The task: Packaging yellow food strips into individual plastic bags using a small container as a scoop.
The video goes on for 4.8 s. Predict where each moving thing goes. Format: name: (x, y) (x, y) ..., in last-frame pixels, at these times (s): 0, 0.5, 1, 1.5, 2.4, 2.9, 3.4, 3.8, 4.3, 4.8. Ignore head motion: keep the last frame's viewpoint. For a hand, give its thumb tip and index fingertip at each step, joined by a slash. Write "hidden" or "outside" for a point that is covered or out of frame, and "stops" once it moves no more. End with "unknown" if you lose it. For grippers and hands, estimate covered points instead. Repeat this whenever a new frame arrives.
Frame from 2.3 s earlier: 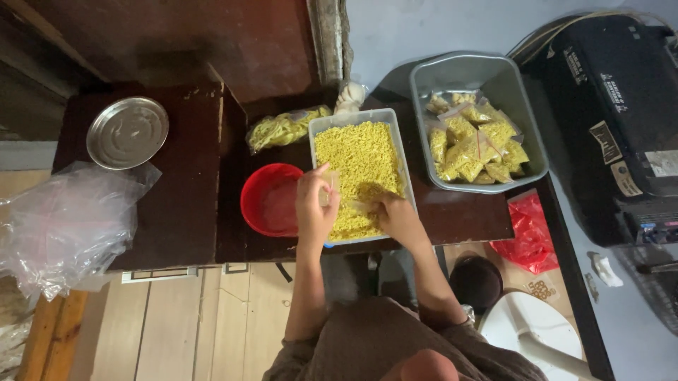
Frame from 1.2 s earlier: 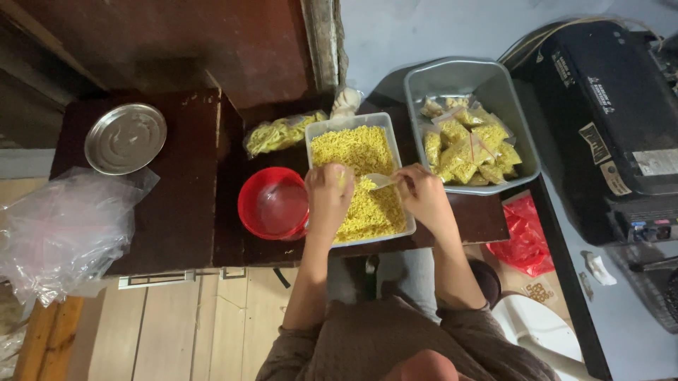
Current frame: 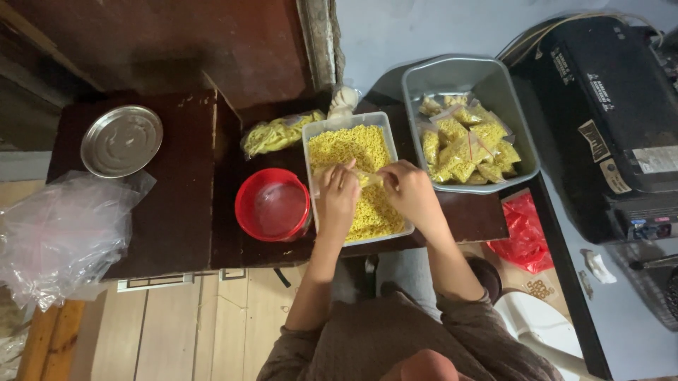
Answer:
small clear zip bag: (339, 182) (340, 184) (315, 183) (314, 187) (330, 182) (311, 187) (305, 184) (329, 189) (334, 187) (306, 186)
clear plastic spoon: (366, 174) (363, 168) (364, 191) (363, 188) (366, 163) (354, 192) (357, 197) (370, 173) (353, 174) (350, 201)
left hand: (359, 176)/(355, 184) (355, 175)/(341, 162) (334, 175)/(322, 165) (340, 180)/(325, 180) (354, 178)/(340, 171) (296, 168)/(303, 160) (327, 176)/(316, 173) (346, 187)/(335, 183) (354, 183)/(341, 176) (306, 170)/(302, 164)
right hand: (387, 177)/(380, 174) (392, 175)/(378, 171) (380, 199)/(377, 194) (375, 190)/(375, 187) (395, 170)/(383, 164) (366, 196)/(362, 186) (365, 192)/(365, 191) (392, 174)/(386, 169) (380, 179)/(368, 172) (367, 198)/(359, 191)

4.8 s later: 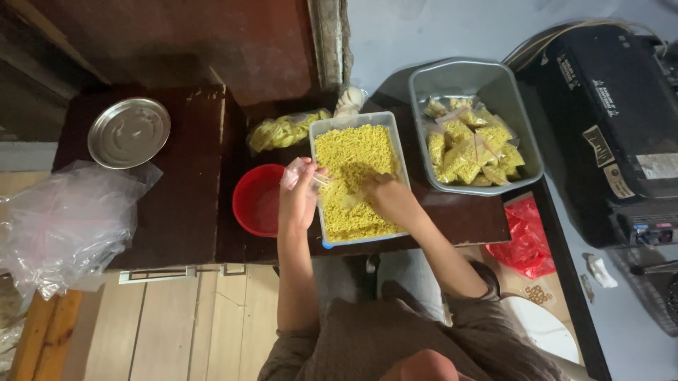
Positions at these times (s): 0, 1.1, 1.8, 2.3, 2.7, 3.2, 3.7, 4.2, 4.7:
small clear zip bag: (312, 181) (330, 185) (349, 184) (318, 182) (315, 180) (305, 179) (309, 182) (335, 186) (347, 187)
clear plastic spoon: (356, 198) (369, 183) (367, 173) (372, 204) (362, 208) (359, 199) (351, 204) (383, 170) (365, 173)
left hand: (313, 166)/(309, 159) (348, 179)/(340, 178) (362, 183)/(354, 171) (330, 179)/(324, 166) (316, 167)/(315, 156) (328, 172)/(317, 170) (333, 171)/(322, 167) (355, 183)/(344, 183) (368, 184)/(354, 176)
right hand: (373, 195)/(365, 188) (392, 180)/(383, 176) (388, 171)/(379, 168) (394, 196)/(388, 196) (370, 199)/(369, 199) (373, 194)/(375, 195) (360, 201)/(354, 201) (403, 172)/(394, 168) (392, 169)/(379, 170)

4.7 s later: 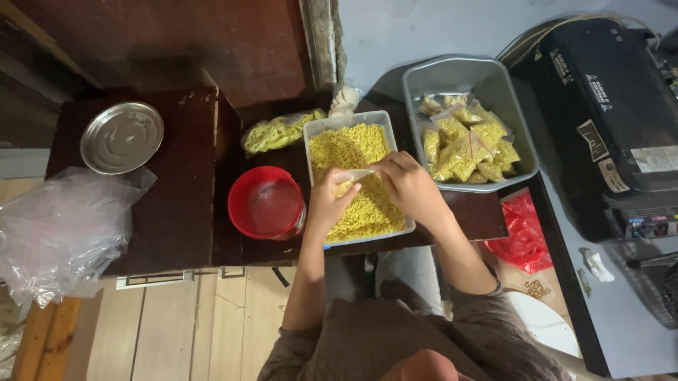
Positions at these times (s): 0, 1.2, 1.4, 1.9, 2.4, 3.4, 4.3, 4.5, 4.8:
small clear zip bag: (342, 187) (302, 182) (302, 182) (300, 180) (306, 186) (327, 182) (309, 183) stops
clear plastic spoon: (359, 174) (351, 200) (348, 204) (348, 206) (346, 201) (361, 164) (368, 220) (366, 217) (370, 220)
left hand: (363, 184)/(349, 176) (311, 172)/(307, 162) (313, 171)/(310, 164) (316, 170)/(308, 164) (326, 177)/(319, 172) (345, 178)/(336, 173) (311, 169)/(301, 155) stops
right hand: (386, 169)/(374, 170) (370, 199)/(369, 190) (366, 200)/(364, 194) (357, 202)/(350, 197) (366, 198)/(359, 196) (396, 167)/(382, 163) (381, 207)/(377, 208) (386, 211)/(381, 211) (386, 215)/(381, 215)

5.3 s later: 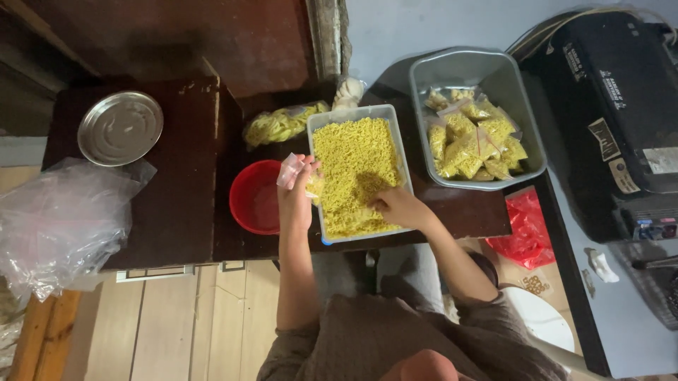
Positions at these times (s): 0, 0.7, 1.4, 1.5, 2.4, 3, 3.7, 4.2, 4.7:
small clear zip bag: (304, 178) (300, 177) (304, 180) (305, 180) (341, 180) (351, 175) (332, 176) (331, 183) (312, 176)
clear plastic spoon: (368, 212) (367, 212) (358, 217) (358, 215) (381, 165) (367, 161) (374, 182) (355, 199) (347, 215)
left hand: (310, 164)/(303, 157) (319, 165)/(311, 164) (323, 168)/(314, 164) (322, 168)/(314, 164) (352, 175)/(346, 174) (364, 172)/(352, 163) (338, 188)/(330, 164) (339, 177)/(331, 150) (326, 169)/(325, 161)
right hand: (377, 206)/(373, 208) (381, 206)/(379, 211) (368, 208)/(365, 211) (368, 207)/(365, 209) (404, 164)/(393, 161) (398, 165)/(381, 158) (397, 177)/(392, 178) (366, 193)/(365, 193) (365, 204)/(359, 208)

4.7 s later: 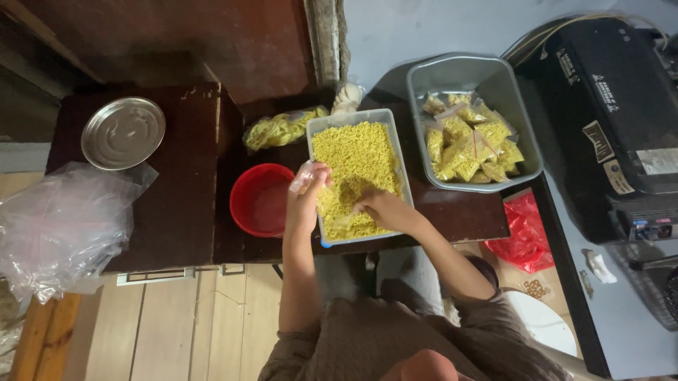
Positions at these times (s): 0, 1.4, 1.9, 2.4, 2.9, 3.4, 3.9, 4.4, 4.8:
small clear zip bag: (310, 180) (308, 180) (308, 180) (310, 181) (310, 181) (319, 186) (346, 183) (334, 181) (328, 187)
clear plastic spoon: (345, 218) (346, 214) (341, 215) (344, 220) (354, 222) (365, 201) (369, 173) (363, 163) (371, 223)
left hand: (324, 172)/(323, 164) (322, 169)/(320, 165) (322, 169)/(319, 166) (326, 172)/(323, 170) (327, 172)/(324, 171) (341, 178)/(332, 178) (357, 189)/(344, 176) (354, 179)/(348, 172) (323, 171)/(331, 163)
right hand: (363, 207)/(357, 211) (363, 209)/(353, 208) (367, 213)/(352, 212) (363, 210)/(350, 211) (367, 216)/(358, 218) (381, 200)/(373, 197) (394, 174)/(380, 168) (400, 170)/(384, 164) (395, 208)/(387, 214)

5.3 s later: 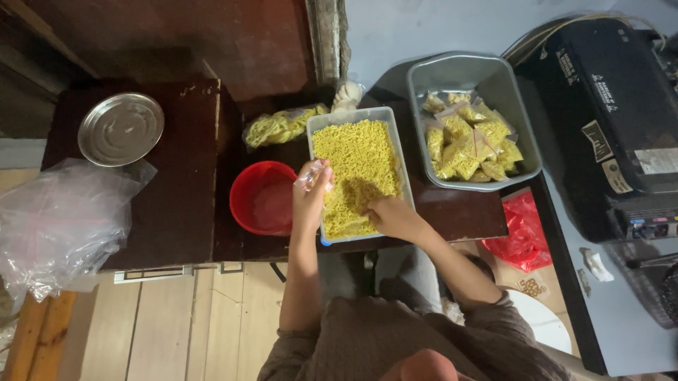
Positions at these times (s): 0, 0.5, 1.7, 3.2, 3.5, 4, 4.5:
small clear zip bag: (317, 180) (322, 185) (336, 183) (340, 188) (336, 185) (337, 191) (340, 191)
clear plastic spoon: (357, 222) (353, 218) (377, 171) (375, 161) (375, 169) (366, 185) (365, 182)
left hand: (330, 167)/(328, 162) (332, 176)/(316, 158) (344, 175)/(341, 175) (337, 170)/(353, 161) (342, 174)/(350, 168) (357, 190)/(351, 183) (337, 181)/(355, 175)
right hand: (369, 212)/(373, 219) (363, 212)/(362, 216) (398, 170)/(387, 167) (407, 169)/(393, 162) (400, 174)/(390, 170) (371, 196)/(371, 188) (381, 189)/(380, 186)

